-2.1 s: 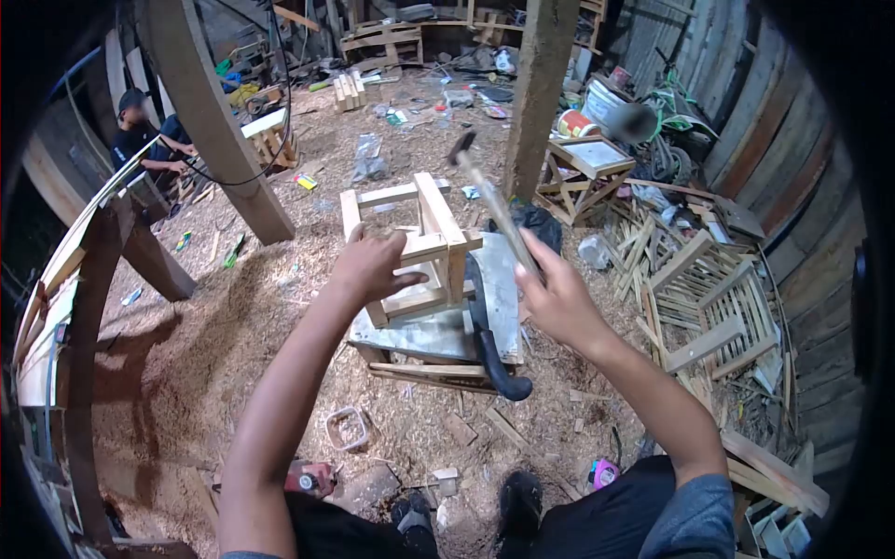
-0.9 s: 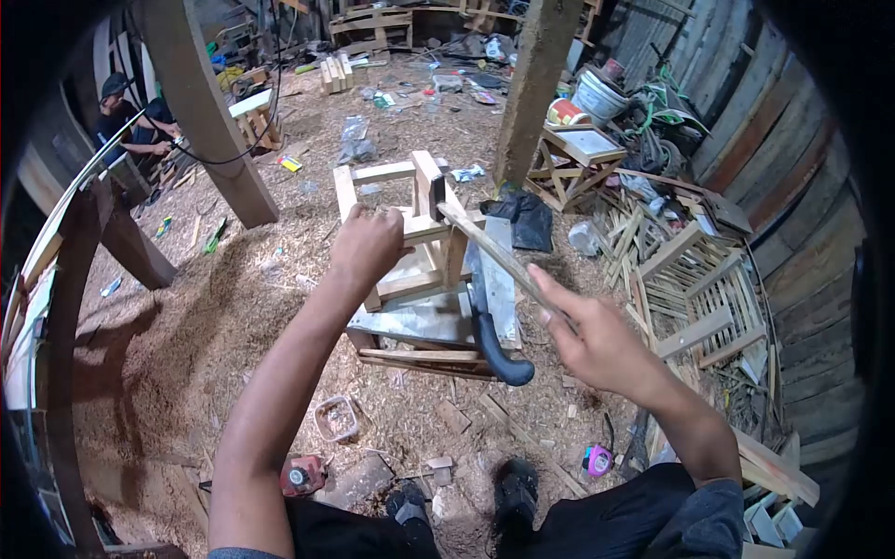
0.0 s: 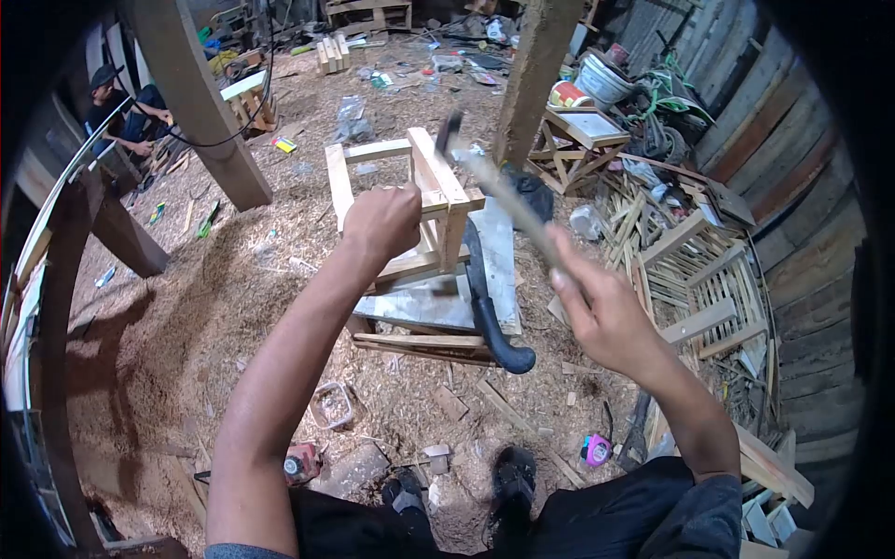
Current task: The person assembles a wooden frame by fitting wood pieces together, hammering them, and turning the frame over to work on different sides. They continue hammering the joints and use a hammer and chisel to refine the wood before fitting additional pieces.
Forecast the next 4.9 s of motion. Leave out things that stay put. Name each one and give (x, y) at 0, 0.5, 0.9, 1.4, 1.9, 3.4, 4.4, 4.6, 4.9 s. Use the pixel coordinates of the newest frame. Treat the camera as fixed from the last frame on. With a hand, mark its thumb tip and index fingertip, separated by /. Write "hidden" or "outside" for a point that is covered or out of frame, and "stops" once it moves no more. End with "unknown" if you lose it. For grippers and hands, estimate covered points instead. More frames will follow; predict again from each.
wooden-handled hammer: (503, 196) (521, 175) (521, 153) (490, 172) (525, 164) (520, 172) (510, 152) (494, 155) (496, 147)
small wooden stool frame: (403, 207) (403, 207) (399, 212) (364, 195) (387, 184) (377, 179) (394, 212) stops
left hand: (404, 216)/(395, 210) (407, 221)/(394, 213) (318, 153)/(328, 176) (343, 94)/(406, 132) (380, 66)/(427, 118) (370, 79)/(404, 128) (313, 174)/(343, 180) (310, 189)/(331, 203) (406, 220)/(385, 176)
right hand: (565, 270)/(563, 221) (565, 267)/(566, 214) (518, 218)/(523, 224) (475, 187)/(469, 198) (502, 175)/(492, 185) (493, 186)/(491, 190) (476, 189)/(484, 188) (469, 205)/(478, 200) (478, 203)/(489, 195)

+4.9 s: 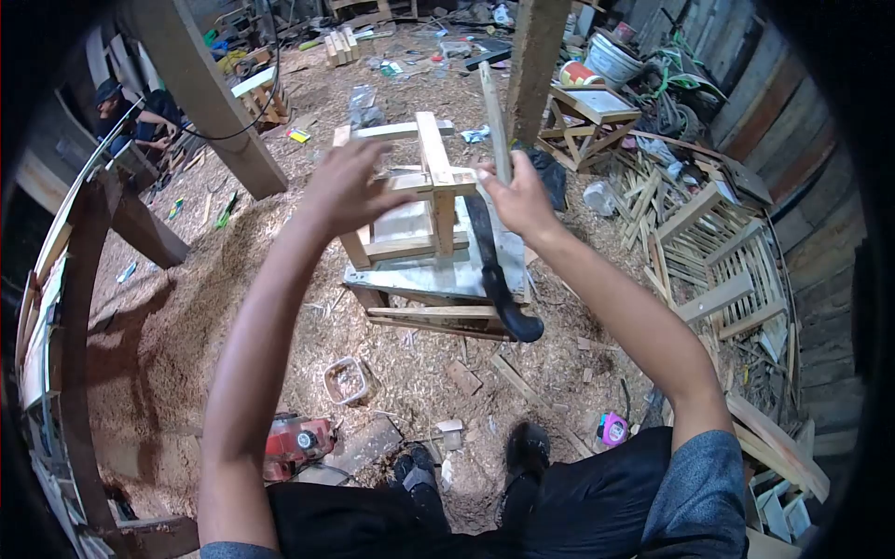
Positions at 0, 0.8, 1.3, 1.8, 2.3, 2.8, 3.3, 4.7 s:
wooden-handled hammer: (494, 119) (494, 190) (485, 194) (497, 192) (488, 199) (507, 160) (499, 169) (510, 124)
left hand: (407, 190)/(387, 151) (390, 203)/(386, 200) (390, 199)/(384, 201) (391, 201)/(384, 202) (393, 199)/(386, 200) (440, 207)/(416, 177) (449, 218)/(416, 219) (448, 219)/(417, 221)
right hand: (479, 173)/(491, 165) (545, 261)/(543, 256) (540, 245)/(550, 248) (552, 246)/(567, 249) (544, 250)/(560, 257) (544, 226)/(539, 220) (541, 253)/(535, 196) (564, 215)/(543, 158)

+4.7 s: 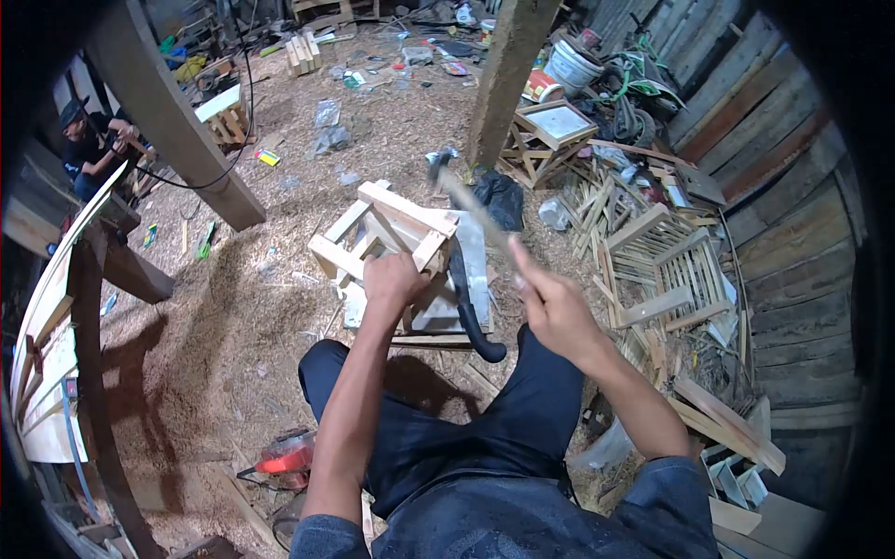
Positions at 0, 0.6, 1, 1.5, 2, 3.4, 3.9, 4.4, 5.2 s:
wooden-handled hammer: (482, 221) (488, 217) (501, 194) (486, 225) (461, 260) (462, 273) (456, 281) (450, 179) (399, 180)
left hand: (428, 274)/(401, 273) (428, 276)/(403, 271) (429, 274)/(403, 272) (397, 279)/(382, 262) (397, 270)/(377, 262) (389, 270)/(378, 265) (385, 263)/(380, 261) (354, 225)/(332, 222) (356, 236)/(343, 211)
right hand: (519, 297)/(507, 250) (529, 289)/(512, 242) (527, 268)/(531, 221) (486, 270)/(488, 258) (484, 316)/(485, 284) (490, 333)/(488, 297) (487, 322)/(488, 283) (452, 219)/(459, 206) (425, 227)/(425, 213)

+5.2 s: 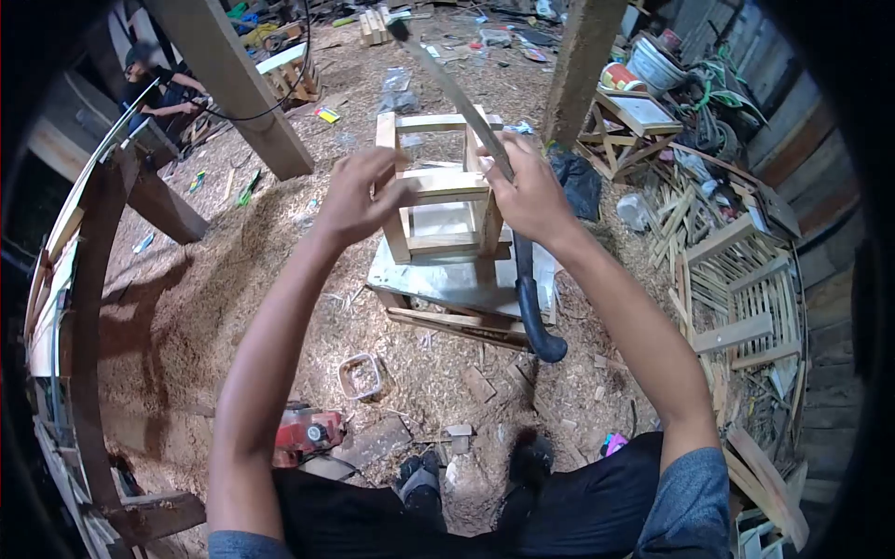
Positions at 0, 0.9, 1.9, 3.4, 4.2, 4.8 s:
wooden-handled hammer: (456, 101) (471, 151) (467, 200) (412, 265) stops
left hand: (393, 162)/(384, 135) (428, 212)/(413, 197) (428, 215)/(418, 194) (361, 291)/(350, 272) (355, 389)/(353, 378) (347, 390)/(348, 376)
right hand: (484, 163)/(487, 149) (504, 245)/(514, 244) (503, 288)/(518, 290) (456, 285)/(465, 264) (366, 377)/(359, 372) (371, 373)/(358, 374)

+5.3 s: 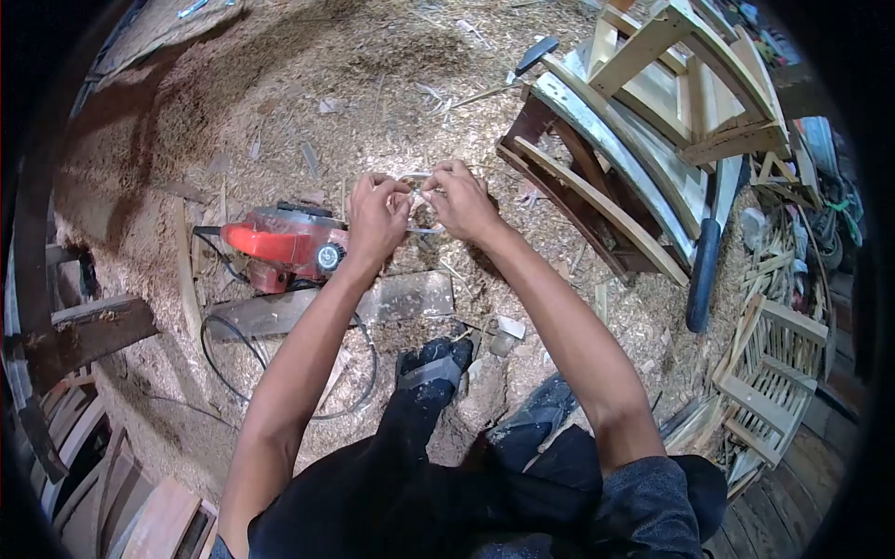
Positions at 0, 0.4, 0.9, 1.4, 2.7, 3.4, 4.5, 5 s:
small metal nail: hidden hidden hidden hidden hidden hidden (410, 180) (426, 147)
left hand: (409, 203)/(406, 190) (410, 198)/(407, 189) (411, 206)/(407, 199) (412, 204)/(406, 200) (399, 206)/(394, 200) (385, 191)/(388, 182) (404, 185)/(404, 175) (409, 154)/(411, 138)
right hand: (430, 196)/(427, 189) (428, 196)/(428, 190) (428, 199)/(427, 195) (429, 199)/(430, 195) (426, 209)/(414, 196) (423, 202)/(424, 194) (421, 191)/(419, 182) (437, 157)/(436, 145)

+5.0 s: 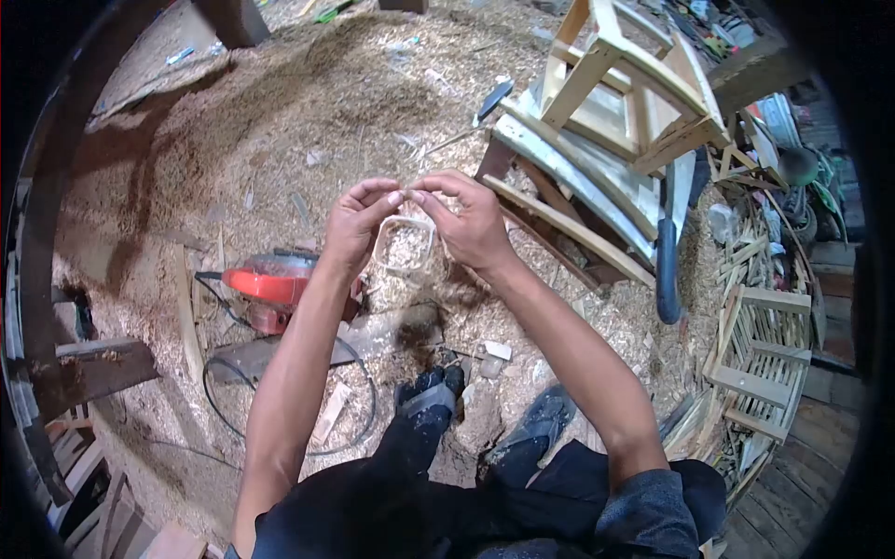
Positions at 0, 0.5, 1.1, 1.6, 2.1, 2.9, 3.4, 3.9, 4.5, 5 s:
wooden-handled hammer: (566, 148) (557, 147) (545, 143) (663, 25) (679, 64) (696, 91) (686, 95) (688, 80) (678, 81) (702, 96)
small metal nail: (407, 191) (532, 120) (552, 106) (688, 72) (632, 43) (620, 46) (618, 46) (618, 46) (620, 46) hidden
left hand: (392, 199)/(393, 185) (525, 127)/(535, 109) (530, 122)/(542, 97) (676, 65)/(678, 61) (637, 47)/(623, 39) (623, 55)/(609, 47) (623, 55)/(612, 48) (621, 55)/(610, 46) (624, 53)/(613, 46) (626, 64)/(616, 50)
right hand: (417, 199)/(415, 189) (579, 149)/(577, 134) (590, 172)/(587, 161) (739, 107)/(715, 96) (740, 138)/(720, 125) (773, 183)/(764, 159) (764, 177)/(754, 140) (762, 172)/(752, 137) (751, 171)/(743, 135) (767, 197)/(759, 143)

